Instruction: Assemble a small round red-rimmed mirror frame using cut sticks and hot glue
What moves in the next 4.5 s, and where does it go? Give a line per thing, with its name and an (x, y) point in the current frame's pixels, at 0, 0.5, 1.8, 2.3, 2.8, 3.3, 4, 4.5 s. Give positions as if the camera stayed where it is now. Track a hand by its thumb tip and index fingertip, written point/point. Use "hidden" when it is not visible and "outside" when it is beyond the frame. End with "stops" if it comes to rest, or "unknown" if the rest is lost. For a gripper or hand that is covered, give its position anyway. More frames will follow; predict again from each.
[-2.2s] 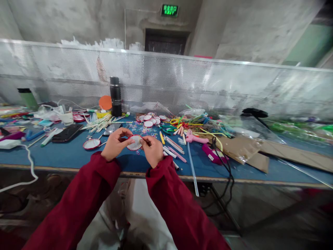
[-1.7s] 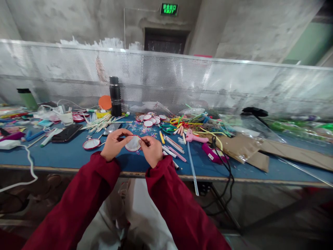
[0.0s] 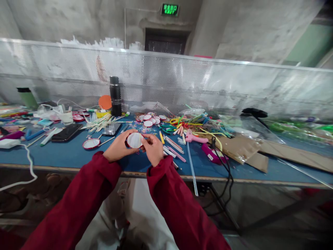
round red-rimmed mirror: (135, 140) (129, 139) (125, 150) (125, 145) (127, 145) (126, 143) (127, 145) (127, 147)
left hand: (139, 149)/(138, 132) (135, 146)/(131, 133) (127, 155)/(123, 143) (125, 151)/(121, 138) (126, 151)/(123, 137) (125, 150)/(115, 127) (125, 152)/(120, 131) (126, 154)/(124, 137)
right hand: (142, 138)/(142, 137) (142, 147)/(141, 140) (144, 178)/(138, 169) (140, 149)/(142, 143) (140, 148)/(140, 150) (140, 145)/(136, 146) (147, 137)/(145, 134) (136, 146)/(135, 142)

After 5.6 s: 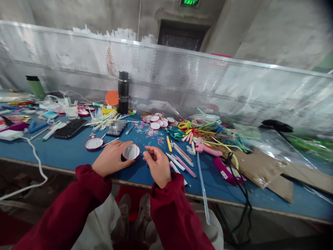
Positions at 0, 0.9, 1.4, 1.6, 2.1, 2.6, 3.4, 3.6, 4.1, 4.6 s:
round red-rimmed mirror with metal tab: (94, 144) (94, 143) (93, 143) (85, 143) (82, 144) stops
left hand: (133, 160)/(135, 144) (118, 151)/(111, 133) (98, 144)/(86, 131) (89, 144)/(79, 129) (110, 152)/(111, 147) (104, 149)/(106, 149) (102, 143)/(99, 140) (117, 146)/(115, 142) (124, 153)/(122, 147) (126, 156)/(122, 144)
right hand: (145, 152)/(145, 148) (144, 153)/(143, 150) (144, 154)/(143, 151) (144, 154)/(142, 152) (144, 154)/(142, 152) (144, 155)/(142, 153) (143, 156)/(141, 154) (145, 156)/(142, 154) (178, 184)/(174, 181) (170, 182)/(168, 177)

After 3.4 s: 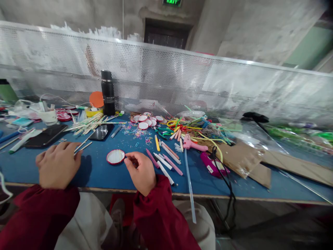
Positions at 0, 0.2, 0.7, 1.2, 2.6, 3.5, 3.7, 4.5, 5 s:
white marker with black end: (165, 172) (165, 172) (165, 172) (165, 172) (170, 168) (147, 203) (152, 207) (209, 207) (188, 206)
black marker cap: (175, 185) (175, 185) hidden hidden hidden (122, 198) (125, 200) (141, 171) (145, 157)
left hand: (81, 148)/(80, 145) (99, 151)/(97, 146) (106, 158)/(106, 151) (109, 160)/(106, 148) (115, 163)/(112, 146) (122, 205)/(129, 191) (126, 205)/(132, 197) (143, 171)/(144, 168) (121, 165)/(112, 146)
right hand: (127, 158)/(125, 156) (128, 158)/(125, 157) (163, 184)/(159, 181) (155, 183)/(152, 178) (174, 172)/(173, 173) (152, 200)/(151, 202) (154, 203)/(152, 204) (204, 200)/(199, 191) (178, 202)/(175, 192)

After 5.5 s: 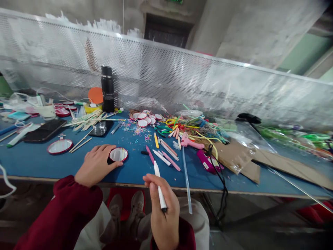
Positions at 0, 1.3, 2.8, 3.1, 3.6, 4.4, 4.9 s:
round red-rimmed mirror: (119, 155) (111, 157) stops
white marker with black end: (160, 187) (148, 182) (147, 183) (149, 181) (156, 179) (147, 168) (156, 164)
flat wooden craft stick: hidden hidden (71, 113) (94, 114) (141, 176) (135, 163) (135, 159)
left hand: (121, 160)/(116, 147) (90, 127)/(95, 123) (81, 124)/(78, 126) (87, 125)/(88, 125) (127, 179)/(123, 164) (136, 167)/(137, 167) (140, 156)/(137, 164)
right hand: (153, 185)/(147, 177) (145, 185)/(139, 174) (143, 187)/(136, 178) (142, 184)/(139, 177) (143, 178)/(147, 177) (136, 172)/(138, 168) (155, 162)/(153, 150)

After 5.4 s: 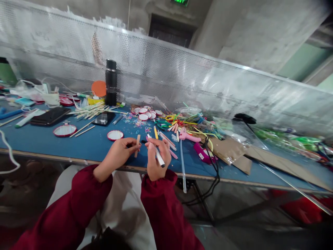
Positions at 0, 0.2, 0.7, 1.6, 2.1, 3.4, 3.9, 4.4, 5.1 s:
white marker with black end: (157, 151) (152, 152) stops
right hand: (152, 145)/(147, 142) (149, 147)/(149, 144) (147, 147)/(147, 150) stops

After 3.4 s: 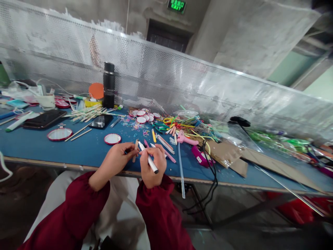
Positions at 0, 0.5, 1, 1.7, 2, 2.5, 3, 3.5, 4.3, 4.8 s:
white marker with black end: (148, 157) (148, 157) (148, 157) (148, 158) (151, 155) (156, 151) (153, 152) (154, 153) (156, 152) (152, 157)
left hand: (139, 151)/(134, 157) (139, 151)/(136, 156) (138, 151)/(136, 156) (139, 151)/(137, 155) (139, 151)/(136, 157) (126, 131)/(128, 132) (105, 109)/(104, 112) unknown
right hand: (145, 151)/(145, 155) (145, 151)/(144, 155) (144, 151)/(143, 154) (146, 151)/(144, 154) (149, 150)/(146, 148) (146, 146)/(148, 144) (145, 147)/(145, 147) (145, 147)/(146, 146) (151, 145)/(150, 138) (149, 153)/(148, 153)

